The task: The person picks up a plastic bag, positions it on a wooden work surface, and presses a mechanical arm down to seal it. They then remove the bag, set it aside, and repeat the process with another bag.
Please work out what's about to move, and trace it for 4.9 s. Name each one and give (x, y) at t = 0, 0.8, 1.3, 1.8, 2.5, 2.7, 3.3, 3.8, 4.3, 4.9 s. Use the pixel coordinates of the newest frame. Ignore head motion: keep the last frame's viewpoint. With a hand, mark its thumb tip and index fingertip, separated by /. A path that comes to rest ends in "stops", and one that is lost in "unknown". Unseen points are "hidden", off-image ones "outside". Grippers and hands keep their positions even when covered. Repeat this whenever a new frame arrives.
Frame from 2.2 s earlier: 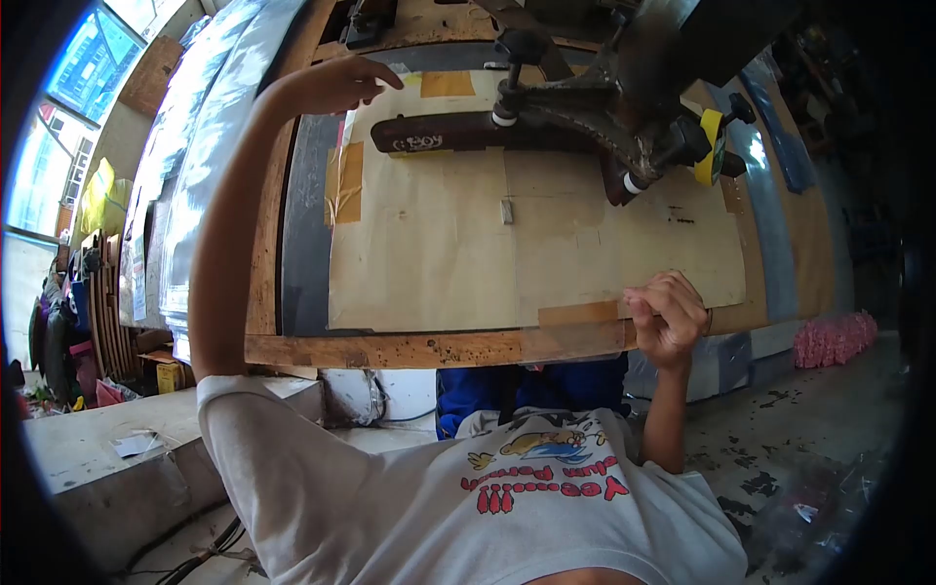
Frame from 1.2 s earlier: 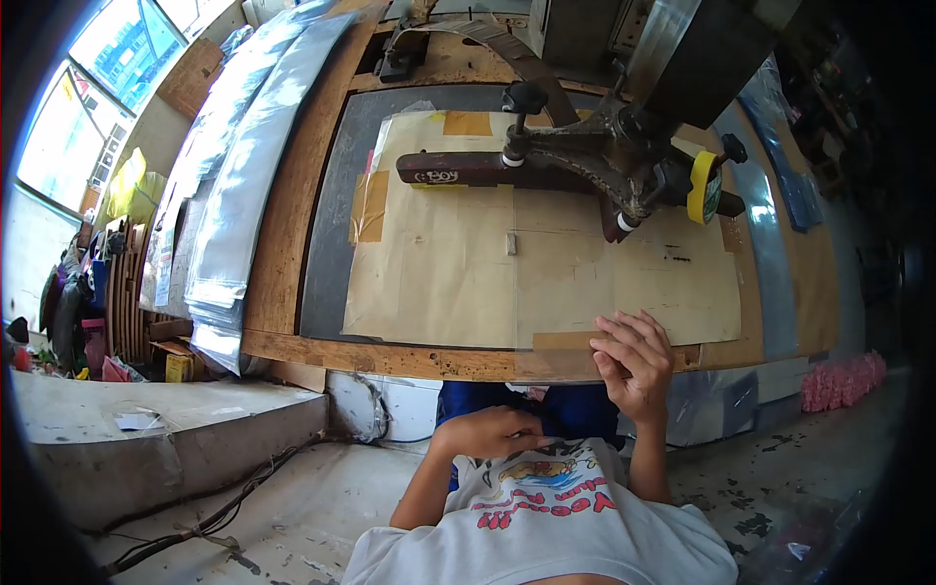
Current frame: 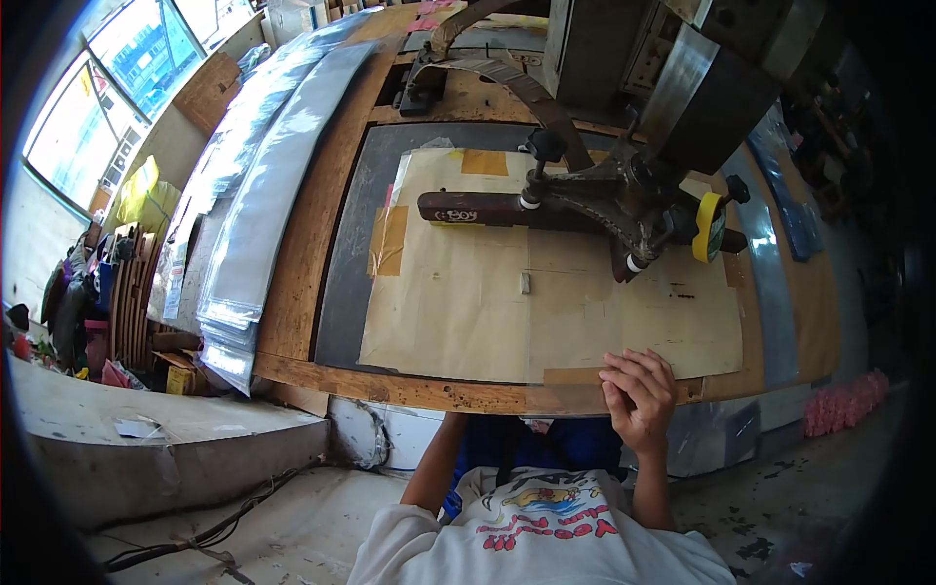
clear plastic bag: (573, 322) (576, 328) (579, 336) (577, 356) (577, 422) (576, 436) (573, 468) (595, 472) (611, 444) (573, 393)
right hand: (607, 382)/(607, 375) (608, 390)/(607, 381) (608, 403)/(607, 394) (610, 401)/(611, 389) (609, 431)/(611, 417) (617, 403)/(612, 387) (560, 421)/(573, 405) (594, 425)/(605, 397) (566, 356)/(578, 323) (641, 360)/(603, 332)

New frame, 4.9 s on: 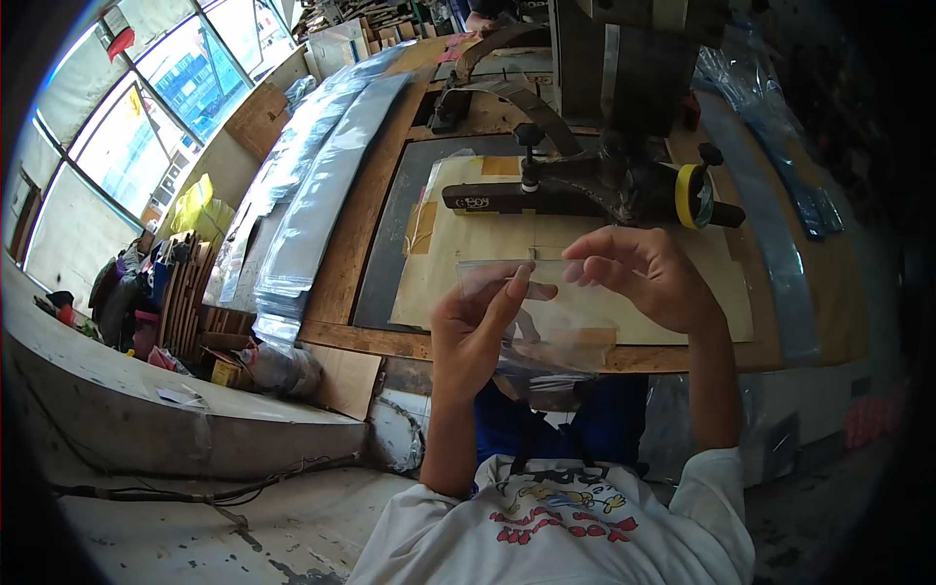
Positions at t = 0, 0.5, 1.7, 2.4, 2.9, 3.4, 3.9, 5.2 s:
clear plastic bag: (541, 300) (537, 278) (571, 358) (587, 324) (592, 300) (586, 299) (573, 301) (574, 288)
left hand: (516, 282)/(526, 260) (518, 286)/(479, 220) (569, 378)/(568, 369) (560, 349)/(543, 299) (596, 310)/(580, 263) (582, 301)/(570, 258) (559, 354)/(555, 321) (539, 263)/(535, 256)
right hand: (589, 261)/(568, 258) (618, 252)/(578, 262) (599, 375)/(604, 369) (619, 324)/(632, 298) (612, 316)/(608, 285) (601, 299)/(600, 267) (597, 298)/(595, 261) (596, 305)/(594, 268)

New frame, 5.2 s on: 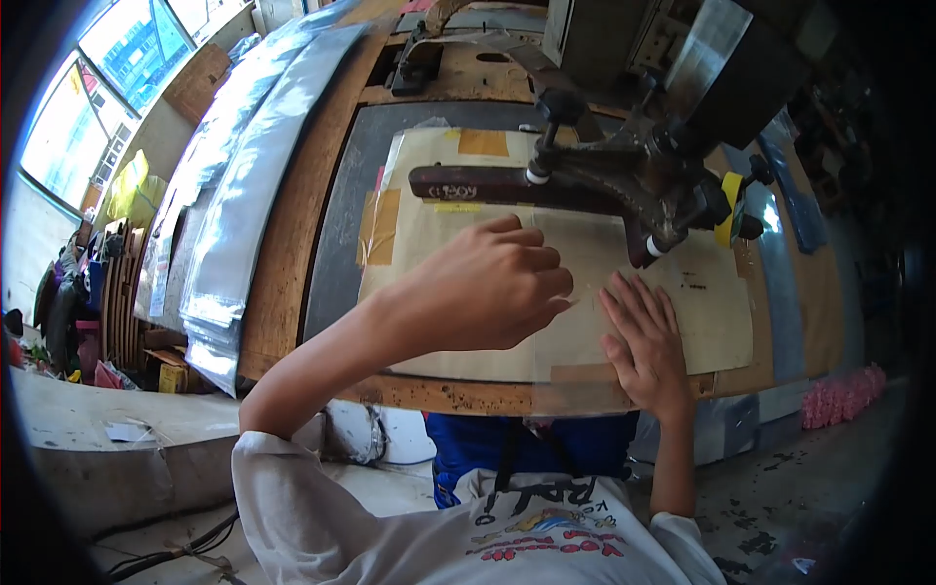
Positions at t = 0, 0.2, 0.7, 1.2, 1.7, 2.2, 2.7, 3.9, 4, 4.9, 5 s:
clear plastic bag: (582, 314) (579, 296) (579, 282) (581, 288) (579, 288) (579, 295) (581, 296) (580, 292) (583, 289) (582, 333) (581, 329)
left hand: (559, 304)/(551, 290) (483, 133)/(474, 144) (493, 153)/(529, 152) (502, 152)/(531, 146) (493, 143)/(518, 141) (490, 148)/(519, 139) (487, 145)/(519, 144) (493, 142)/(519, 141) (492, 140)/(516, 136) (529, 459)/(531, 449) (541, 457)/(533, 455)
right hand: (608, 338)/(607, 291) (605, 341)/(606, 294) (603, 339)/(606, 294) (606, 337)/(606, 293) (606, 339)/(606, 294) (608, 341)/(608, 294) (600, 345)/(608, 292) (598, 345)/(607, 292) (599, 344)/(607, 291) (603, 417)/(612, 383) (604, 417)/(609, 385)

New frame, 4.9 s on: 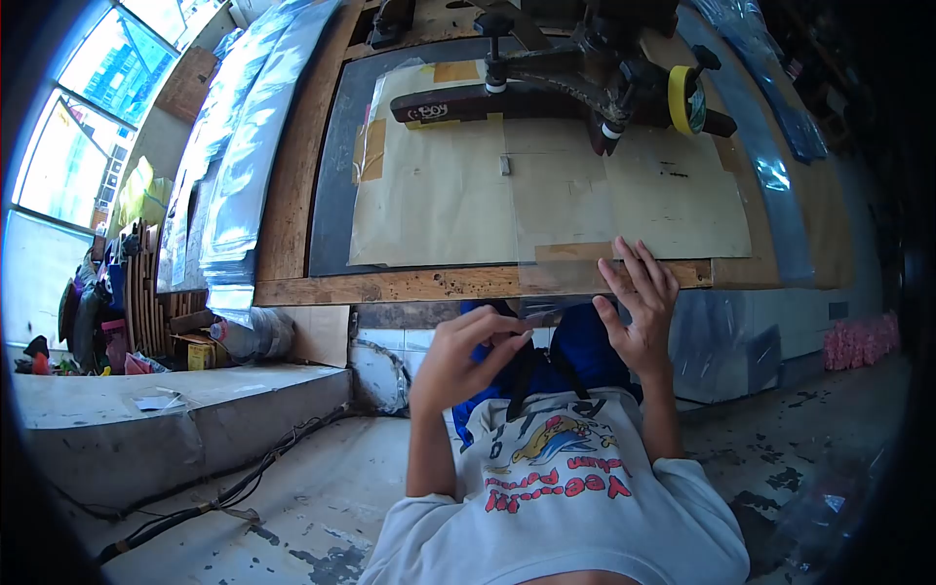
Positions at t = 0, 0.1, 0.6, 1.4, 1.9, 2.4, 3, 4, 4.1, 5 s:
left hand: (521, 340)/(521, 328) (536, 344)/(530, 344) (478, 294)/(473, 273) (490, 285)/(488, 274) (493, 285)/(488, 295) (493, 287)/(491, 289) (494, 288)/(489, 291) (493, 286)/(489, 287) (492, 290)/(490, 287) (535, 301)/(538, 309)
right hand: (595, 299)/(600, 265) (596, 300)/(597, 267) (670, 327)/(645, 336) (687, 274)/(668, 256) (687, 274)/(666, 257) (687, 273)/(667, 260) (686, 272)/(667, 262) (685, 274)/(670, 263) (687, 274)/(671, 263) (574, 232)/(568, 187)

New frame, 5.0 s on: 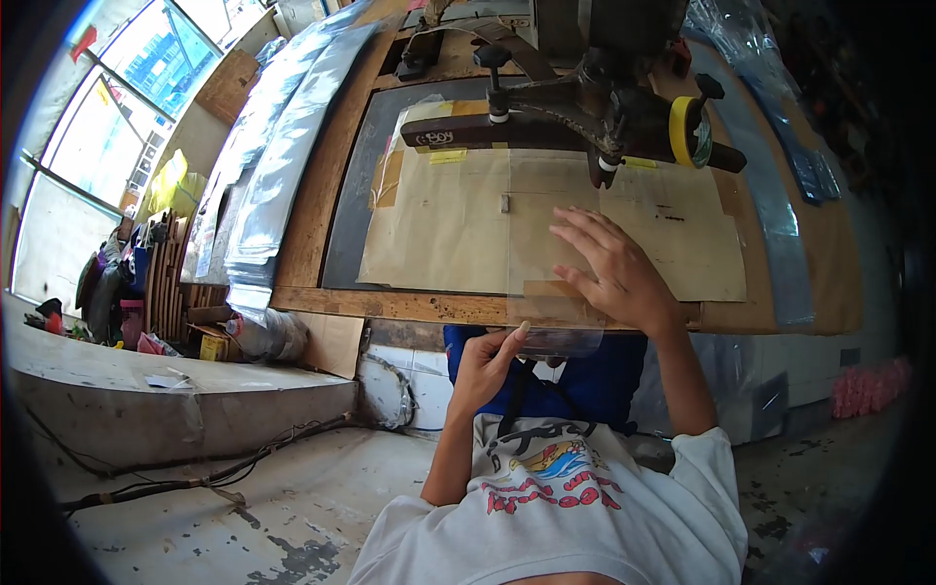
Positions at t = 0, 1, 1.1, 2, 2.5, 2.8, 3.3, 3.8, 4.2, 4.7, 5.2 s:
clear plastic bag: (556, 271) (562, 399) (551, 404) (555, 412) (525, 350) (529, 337) (605, 355) (627, 336) (658, 296) (633, 319) (653, 312)
small clear plastic pouch: hidden hidden hidden (657, 375) (700, 289) (750, 290) (740, 321) (835, 239) (856, 195) (837, 175) (828, 175)
left hand: (522, 330)/(527, 338) (526, 391)/(551, 380) (513, 393)/(533, 390) (512, 370)/(508, 373) (447, 317)/(469, 320) (460, 299)/(481, 297) (556, 317)/(569, 316) (602, 292)/(613, 291) (630, 275)/(632, 270) (591, 332)/(591, 307) (624, 307)/(621, 287)
right hand: (559, 268)/(558, 226) (579, 313)/(575, 293) (571, 339)/(567, 323) (582, 348)/(599, 331) (757, 194)/(739, 221) (808, 225)/(790, 249) (774, 298)/(766, 305) (859, 234)/(852, 233) (868, 190)/(865, 189) (853, 178)/(853, 179) (839, 225)/(834, 220)

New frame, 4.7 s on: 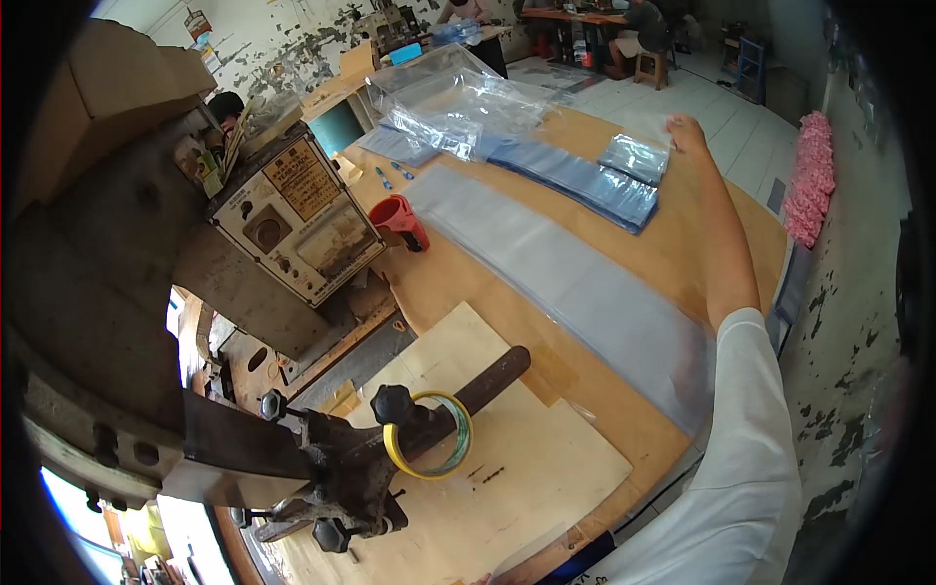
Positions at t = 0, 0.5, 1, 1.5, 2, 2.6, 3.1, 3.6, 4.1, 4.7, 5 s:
clear plastic bag: (526, 556) (531, 555) outside (772, 527) (695, 562) hidden hidden hidden hidden hidden hidden
small clear plastic pouch: (646, 135) (640, 162) stops
long clear plastic sleeve: (201, 522) (201, 522) (201, 522) (201, 522) (201, 522) (201, 522) (201, 522) (202, 519) (206, 525) (287, 560) outside
left hand: outside/(478, 578) (499, 574)/(485, 562) outside outside/(737, 563) (689, 571)/(697, 554) outside outside outside outside outside outside
right hand: (663, 118)/(663, 116) (696, 259)/(685, 251) outside/(548, 576) (767, 543)/(767, 524) (733, 522)/(719, 503) (730, 415)/(729, 409) (742, 362)/(740, 362) (648, 479)/(648, 473) outside outside outside

